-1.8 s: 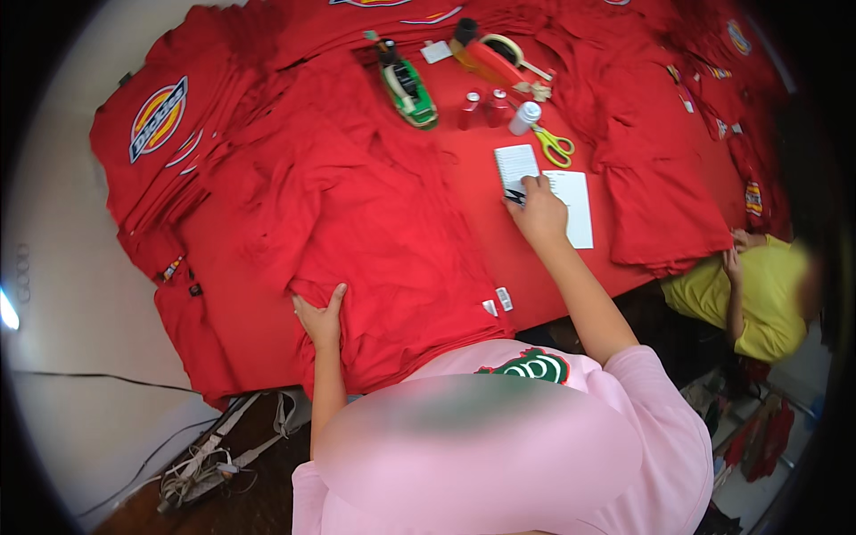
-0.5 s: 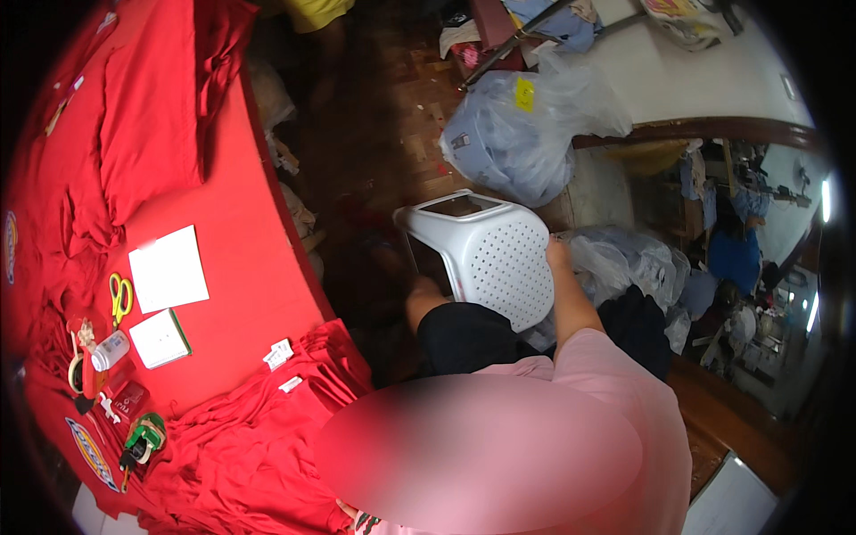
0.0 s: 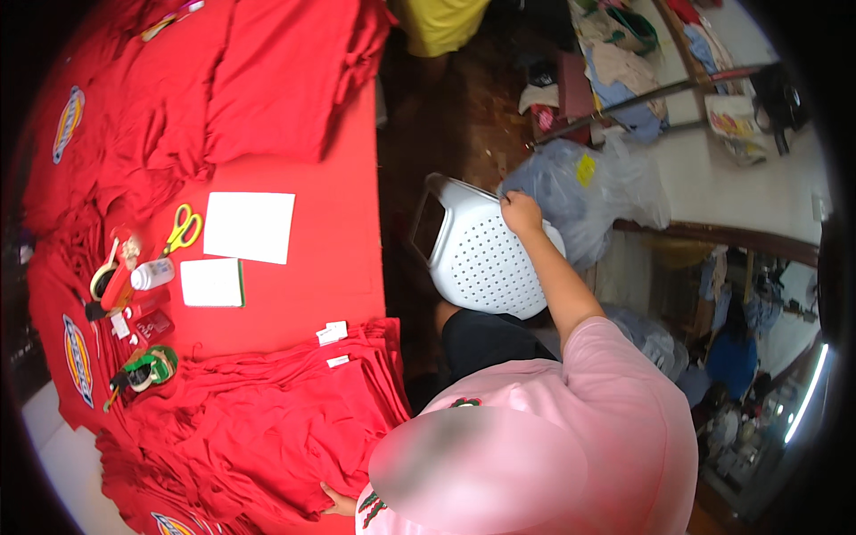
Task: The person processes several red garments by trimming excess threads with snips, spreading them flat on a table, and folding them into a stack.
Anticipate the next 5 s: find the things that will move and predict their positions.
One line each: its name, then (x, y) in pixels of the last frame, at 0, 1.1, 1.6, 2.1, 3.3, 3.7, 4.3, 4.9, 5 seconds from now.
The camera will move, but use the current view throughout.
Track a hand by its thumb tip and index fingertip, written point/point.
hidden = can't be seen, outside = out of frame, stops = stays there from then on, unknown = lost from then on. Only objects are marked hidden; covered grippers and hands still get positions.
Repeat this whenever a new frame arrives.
white plastic stool: (484, 254) (457, 182) (447, 203) (456, 195) stops
stack of red shirts: (274, 428) (296, 406) (295, 412) (300, 404) (291, 411) (287, 418) (300, 410) (287, 423) (288, 424)
left hand: (320, 483)/(305, 509) (321, 481)/(318, 500) (322, 478)/(321, 499) (323, 479)/(315, 494) unknown
right hand: (503, 199)/(508, 202) (528, 182)/(524, 192) (509, 180)/(507, 176) (370, 178)/(364, 187) (306, 286)/(311, 295) (306, 285)/(313, 294) (303, 292)/(312, 298) (306, 297)/(313, 303) (307, 299)/(314, 304)

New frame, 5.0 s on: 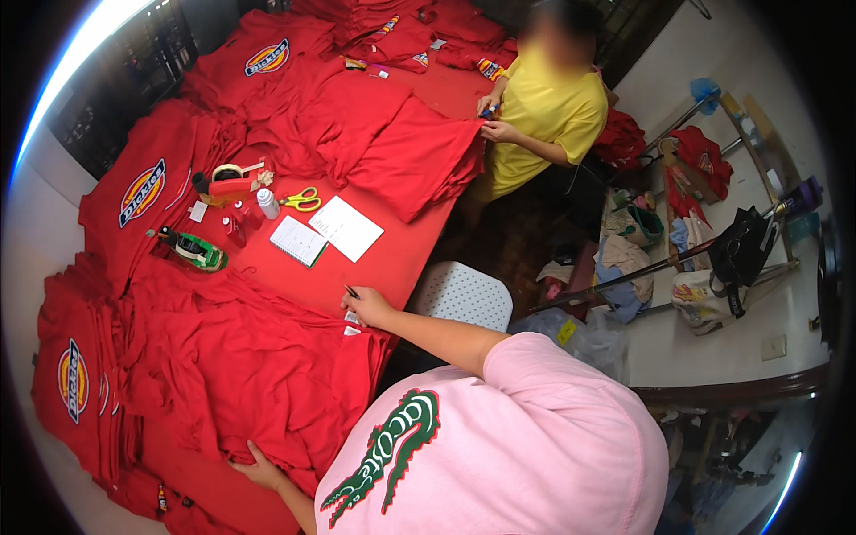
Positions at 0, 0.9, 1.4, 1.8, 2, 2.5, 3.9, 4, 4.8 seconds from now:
blue thread snips: (353, 293) (332, 314) (398, 337) (308, 257) (286, 268) stops
stack of red shirts: (261, 374) (280, 373) (285, 370) (274, 376) (269, 371) (274, 384) outside outside (277, 386)
left hand: (247, 443)/(225, 458) (246, 441)/(226, 457) (300, 476)/(280, 482) (267, 450)/(233, 468) (245, 432)/(220, 433) (264, 476)/(265, 466) outside (206, 517)/outside (265, 470)/(255, 487)
right hand: (345, 298)/(345, 305) (317, 328)/(329, 319) (387, 356)/(385, 344) (303, 264)/(299, 256) (281, 280)/(277, 268) (287, 329)/(278, 320) (414, 479)/(368, 482) (334, 417)/(312, 423) (395, 360)/(367, 309)

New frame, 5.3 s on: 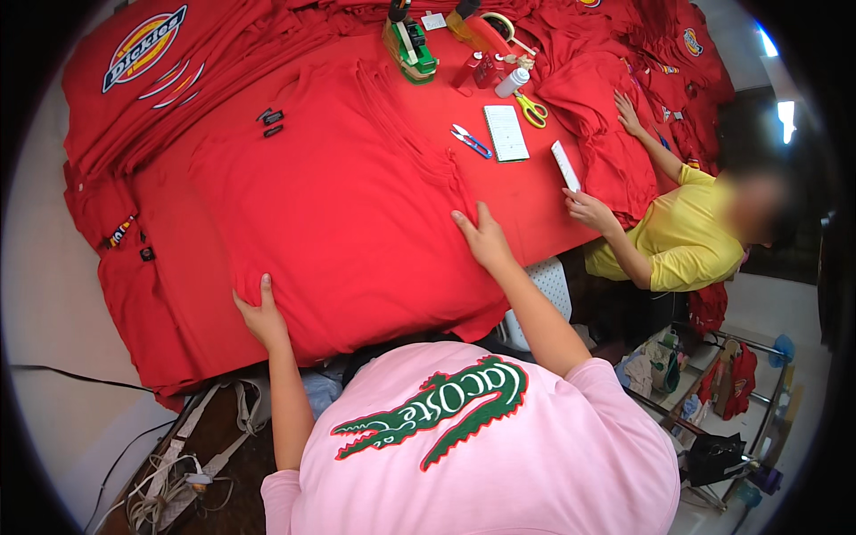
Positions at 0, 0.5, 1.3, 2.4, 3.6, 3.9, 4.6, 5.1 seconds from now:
blue thread snips: (471, 142) (471, 142) (508, 169) (403, 177) (343, 210) (343, 204) (337, 197) (394, 196)
stack of red shirts: (354, 221) (394, 209) (360, 276) stops
red sleeveless shirt: (348, 234) (365, 231) (363, 240) (363, 240) (359, 251) (355, 254) (358, 249) (365, 249)
left hand: (265, 276)/(233, 287) (279, 293)/(249, 291) (317, 217)/(311, 206) (145, 232)/(158, 210) (299, 187)/(296, 170) (306, 196)/(302, 178) (317, 195)/(310, 179) (301, 201)/(308, 190)
right hand: (459, 213)/(478, 203) (498, 206)/(503, 203) (510, 164)/(503, 163) (391, 178)/(394, 178) (336, 210)/(332, 192) (342, 205)/(331, 186) (330, 220)/(335, 205) (374, 205)/(381, 197)

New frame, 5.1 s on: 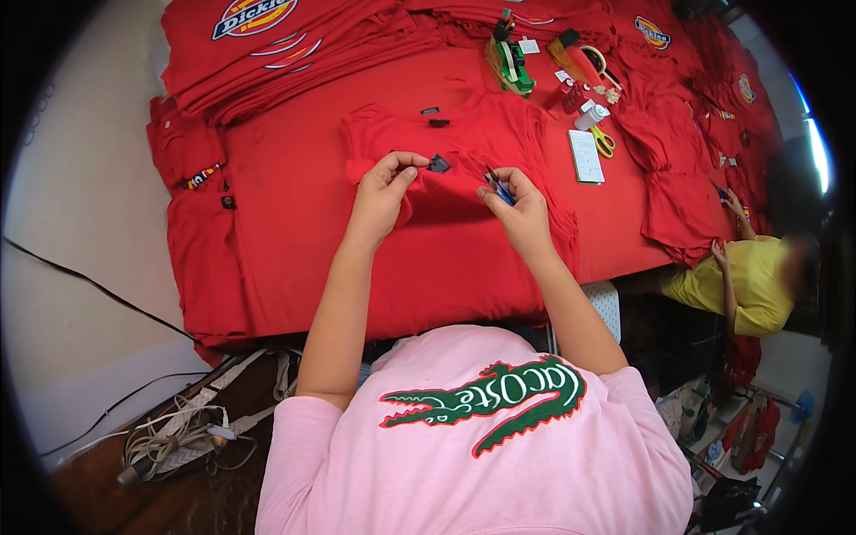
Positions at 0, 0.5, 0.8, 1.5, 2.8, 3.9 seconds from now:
blue thread snips: (500, 189) (450, 184) (452, 213) (449, 213) (606, 222) (585, 250)
red sleeveless shirt: (452, 241) (454, 243) (450, 252) (447, 256) (462, 255) (458, 249)
left hand: (414, 176)/(422, 168) (437, 236)/(432, 222) (407, 230)/(408, 222) (415, 231)/(420, 225) (212, 278)/(242, 237) (335, 247)/(324, 235)
right hand: (481, 193)/(487, 188) (442, 194)/(438, 185) (443, 224)/(441, 215) (439, 223)/(443, 222) (584, 217)/(583, 220) (572, 253)/(572, 254)

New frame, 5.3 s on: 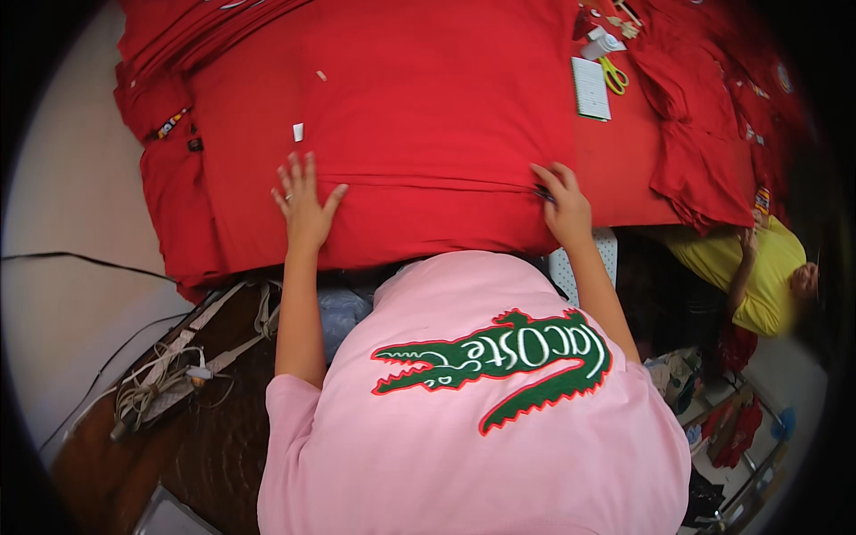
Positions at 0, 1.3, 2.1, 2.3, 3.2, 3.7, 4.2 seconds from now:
blue thread snips: (544, 195) (615, 155) (604, 156) stops
red sleeveless shirt: (435, 107) (437, 109) (437, 122) (434, 117) (427, 126) stops
small white bottle: (601, 47) (601, 47) (631, 62) (617, 14) outside stops
small red bottle: (573, 30) (573, 30) (573, 30) (573, 30) (583, 11) outside outside
small red bottle with label: (592, 30) (592, 30) (592, 30) (592, 30) (592, 30) (592, 30) (589, 5)
left hand: (341, 186)/(314, 158) (296, 155)/(293, 139) (371, 256)/(367, 249) (381, 239)/(368, 240) stops
right hand: (555, 194)/(540, 166) (595, 147)/(599, 140) (602, 78)/(611, 59) (591, 23)/(593, 5) (575, 26)/(564, 4) (586, 5)/outside (588, 24)/(586, 6)

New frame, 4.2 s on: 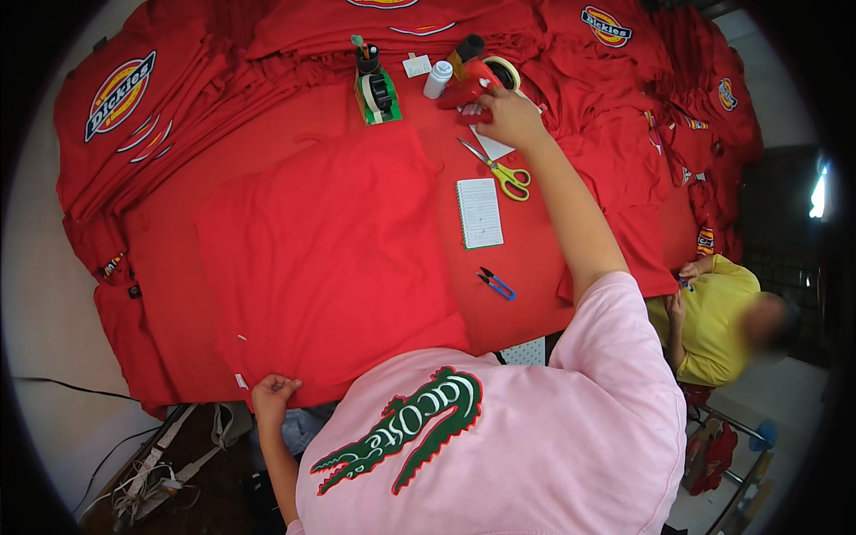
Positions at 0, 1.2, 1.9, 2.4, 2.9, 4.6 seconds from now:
red sleeveless shirt: (334, 267) (325, 299) (312, 321) (269, 403) (247, 427) outside
small red bottle with label: (476, 108) hidden (450, 140) stops
left hand: (296, 382)/(292, 386) (316, 405)/(306, 392) (324, 382)/(295, 357) (250, 395)/(265, 360) (281, 383)/(276, 350) unknown
right hand: (482, 126)/(481, 102) (374, 381)/(367, 372) (334, 367)/(334, 359) (306, 418)/(268, 390) (234, 524)/(208, 523) unknown

